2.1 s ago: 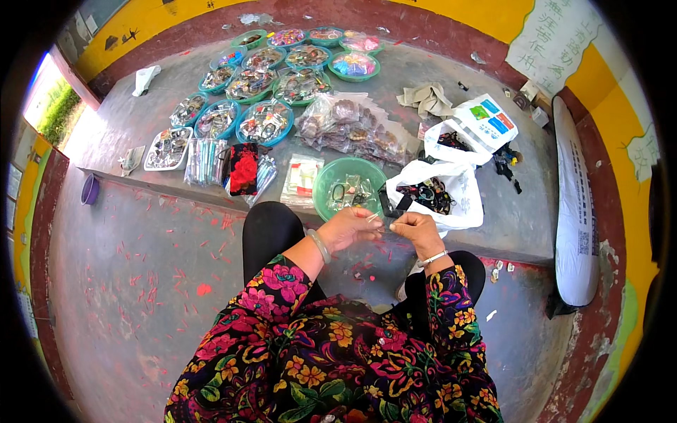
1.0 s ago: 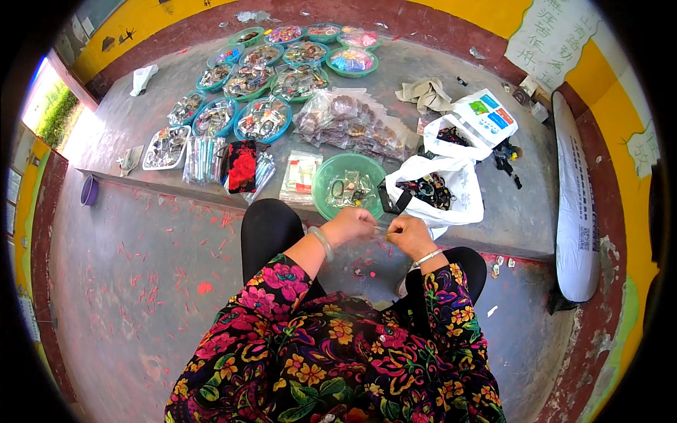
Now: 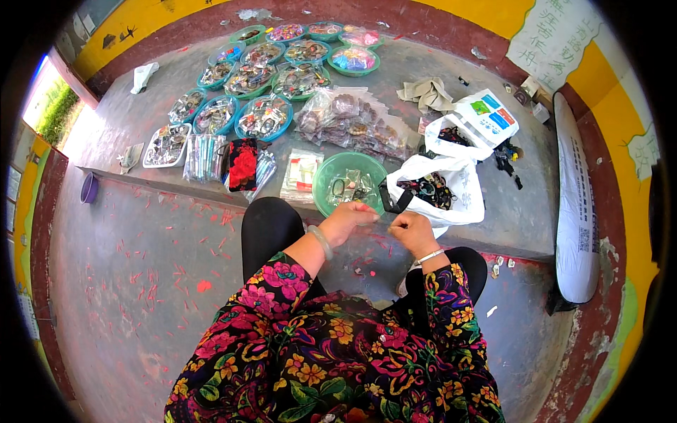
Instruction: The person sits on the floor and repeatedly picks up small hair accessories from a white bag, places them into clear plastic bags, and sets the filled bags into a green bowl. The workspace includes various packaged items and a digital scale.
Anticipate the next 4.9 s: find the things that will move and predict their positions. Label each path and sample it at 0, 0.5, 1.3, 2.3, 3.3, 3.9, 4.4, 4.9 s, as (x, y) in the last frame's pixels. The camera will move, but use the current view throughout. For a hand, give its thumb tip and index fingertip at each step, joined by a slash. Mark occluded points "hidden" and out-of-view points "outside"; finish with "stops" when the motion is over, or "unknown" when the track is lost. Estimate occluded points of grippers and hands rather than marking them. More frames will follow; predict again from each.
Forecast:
small clear plastic bag: (382, 226) (374, 222) (381, 227) (384, 228) (383, 228) (398, 218) (389, 219) (391, 226)
left hand: (374, 215)/(376, 215) (375, 222)/(370, 221) (376, 236)/(382, 229) (380, 239)/(380, 233) (378, 234)/(379, 228) (380, 217)/(378, 204) (379, 220)/(385, 215) (380, 217)/(384, 216)
right hand: (391, 228)/(395, 229) (383, 231)/(381, 220) (393, 222)/(389, 227) (388, 228)/(380, 231) (389, 227)/(378, 230) (398, 223)/(400, 223) (390, 228)/(393, 229) (386, 233)/(387, 231)

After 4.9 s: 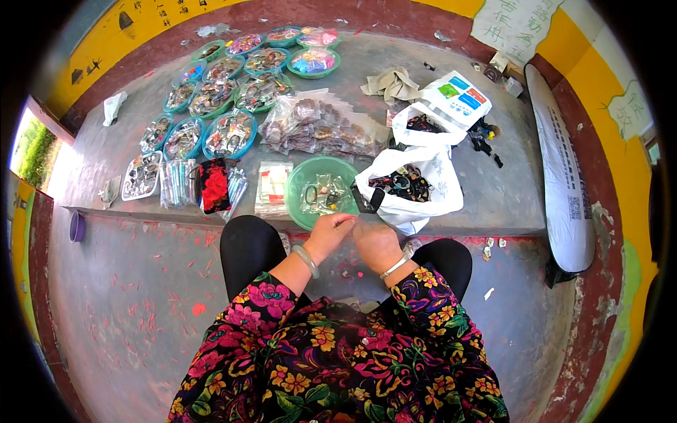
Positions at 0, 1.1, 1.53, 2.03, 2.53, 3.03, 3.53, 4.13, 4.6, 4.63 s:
small clear plastic bag: (365, 228) (359, 218) (356, 219) stops
black hair tie: hidden hidden (410, 183) (390, 177) (356, 208) (355, 218) (357, 213) stops
right hand: (360, 237)/(361, 234) (406, 206)/(409, 205) (413, 183)/(413, 184) (403, 174)/(395, 172) (368, 202)/(362, 200) (367, 213)/(361, 211) (366, 205)/(361, 201) (370, 200)/(366, 198) stops

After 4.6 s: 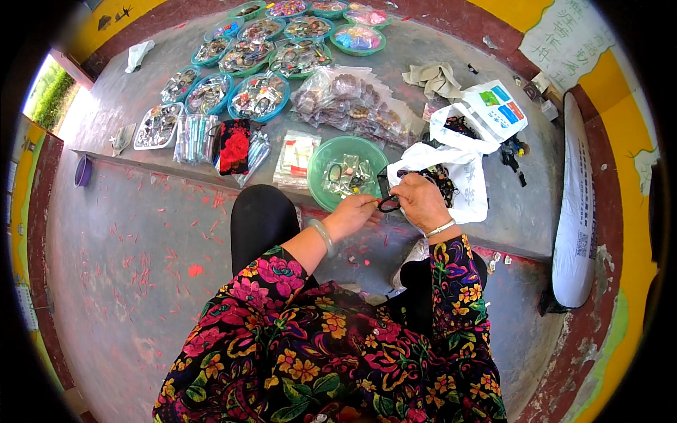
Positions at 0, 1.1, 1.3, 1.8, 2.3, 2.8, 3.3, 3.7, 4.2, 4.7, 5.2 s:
black hair tie: (389, 203) (384, 201) (385, 205) (380, 202) (381, 206) (381, 209) (380, 214) (380, 214) (380, 212) stops
left hand: (375, 203)/(381, 205) (374, 196)/(383, 198) (376, 199)/(386, 202) (372, 190)/(383, 190) (372, 193)/(383, 193) (374, 194)/(385, 194) (374, 195)/(385, 196) (374, 196)/(384, 197) (377, 199)/(383, 195) (371, 190)/(379, 187) (375, 195)/(380, 191)
right hand: (401, 194)/(397, 193) (397, 195)/(394, 188) (396, 196)/(393, 191) (404, 190)/(393, 181) (400, 194)/(391, 191) (399, 196)/(388, 195) (392, 206)/(386, 199) (390, 206)/(387, 202) (387, 200)/(386, 196) (382, 192)/(384, 189) (383, 192)/(385, 192)

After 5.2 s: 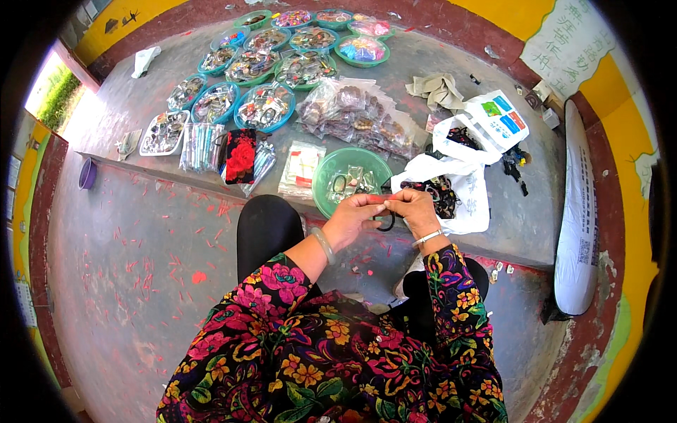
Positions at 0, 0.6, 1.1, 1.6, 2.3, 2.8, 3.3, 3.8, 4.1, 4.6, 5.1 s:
small clear plastic bag: (382, 214) (379, 212) (377, 209) (374, 206) (375, 216) (376, 217) (376, 217) (377, 215) (377, 215) (370, 216) (362, 216)
black hair tie: (384, 219) (380, 217) (378, 213) (373, 211) (374, 220) hidden hidden hidden hidden (370, 217) (362, 218)
left hand: (379, 206)/(384, 202) (373, 200)/(377, 197) (367, 195)/(375, 192) (368, 196)/(375, 193) (376, 210)/(381, 207) (377, 213)/(380, 211) (377, 214)/(380, 209) (376, 213)/(379, 209) (378, 213)/(382, 207) (369, 204)/(375, 205) (357, 201)/(364, 201)
right hand: (387, 203)/(389, 203) (387, 201)/(387, 201) (385, 198)/(384, 200) (396, 192)/(397, 190) (383, 206)/(386, 208) (383, 210)/(386, 211) (382, 209)/(386, 209) (383, 209)/(386, 208) (384, 206)/(389, 206) (418, 197)/(417, 198) (389, 239)/(385, 239)

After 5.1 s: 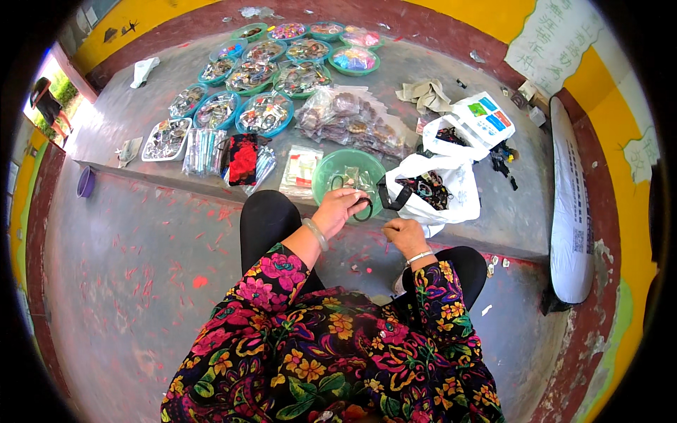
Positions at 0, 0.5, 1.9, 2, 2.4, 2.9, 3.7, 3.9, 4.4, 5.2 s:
small clear plastic bag: (362, 207) (363, 208) (363, 205) (364, 205) (373, 224) (375, 224) (373, 225) (373, 227) (374, 229) (373, 233)
black hair tie: (362, 209) (363, 210) (363, 207) (364, 207) (372, 226) stops
left hand: (356, 194)/(363, 194) (357, 195)/(364, 195) (355, 192)/(364, 192) (355, 191)/(364, 192) (369, 207)/(375, 209) (377, 212)/(380, 210) (371, 209)/(373, 210) (370, 210)/(374, 212) (369, 210)/(374, 212) (368, 205)/(374, 209)
right hand: (387, 231)/(384, 232) (383, 229)/(379, 229) (388, 216)/(384, 220) (389, 215)/(385, 219) (385, 215)/(384, 215) (389, 211)/(388, 214) (383, 213)/(383, 213) (383, 215)/(382, 213) stops

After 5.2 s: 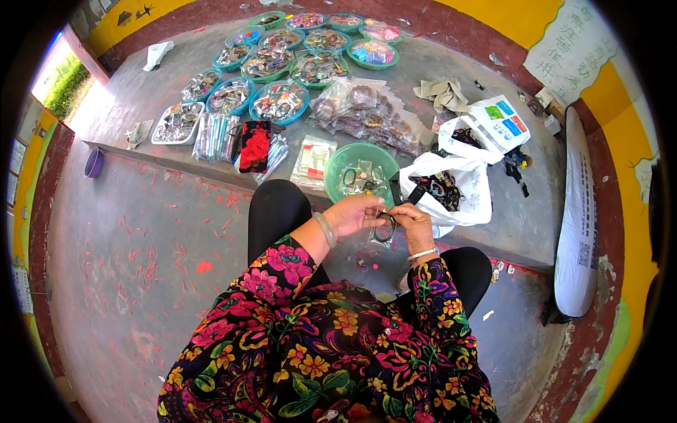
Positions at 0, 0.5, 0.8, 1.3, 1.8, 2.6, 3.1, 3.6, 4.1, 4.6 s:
small clear plastic bag: (383, 229) (381, 219) (383, 220) (385, 222) (382, 223) (384, 219) (389, 215) (367, 200) (367, 184) (367, 184)
black hair tie: (384, 227) (381, 221) (383, 221) (385, 223) (382, 224) (384, 219) (391, 214) (368, 199) (367, 184) (367, 184)
left hand: (379, 201)/(385, 206) (377, 201)/(381, 204) (382, 204)/(386, 208) (380, 201)/(384, 205) (384, 207)/(386, 210) (380, 201)/(382, 205) (382, 212)/(384, 215) (363, 199)/(364, 201) (319, 172)/(318, 171) (313, 171)/(306, 172)
right hand: (396, 217)/(391, 212) (402, 207)/(398, 200) (391, 211)/(390, 210) (396, 208)/(394, 211) (394, 209)/(392, 212) (401, 204)/(398, 210) (406, 205)/(402, 210) (414, 205)/(407, 202) (402, 211)/(395, 210) (395, 215)/(388, 215)

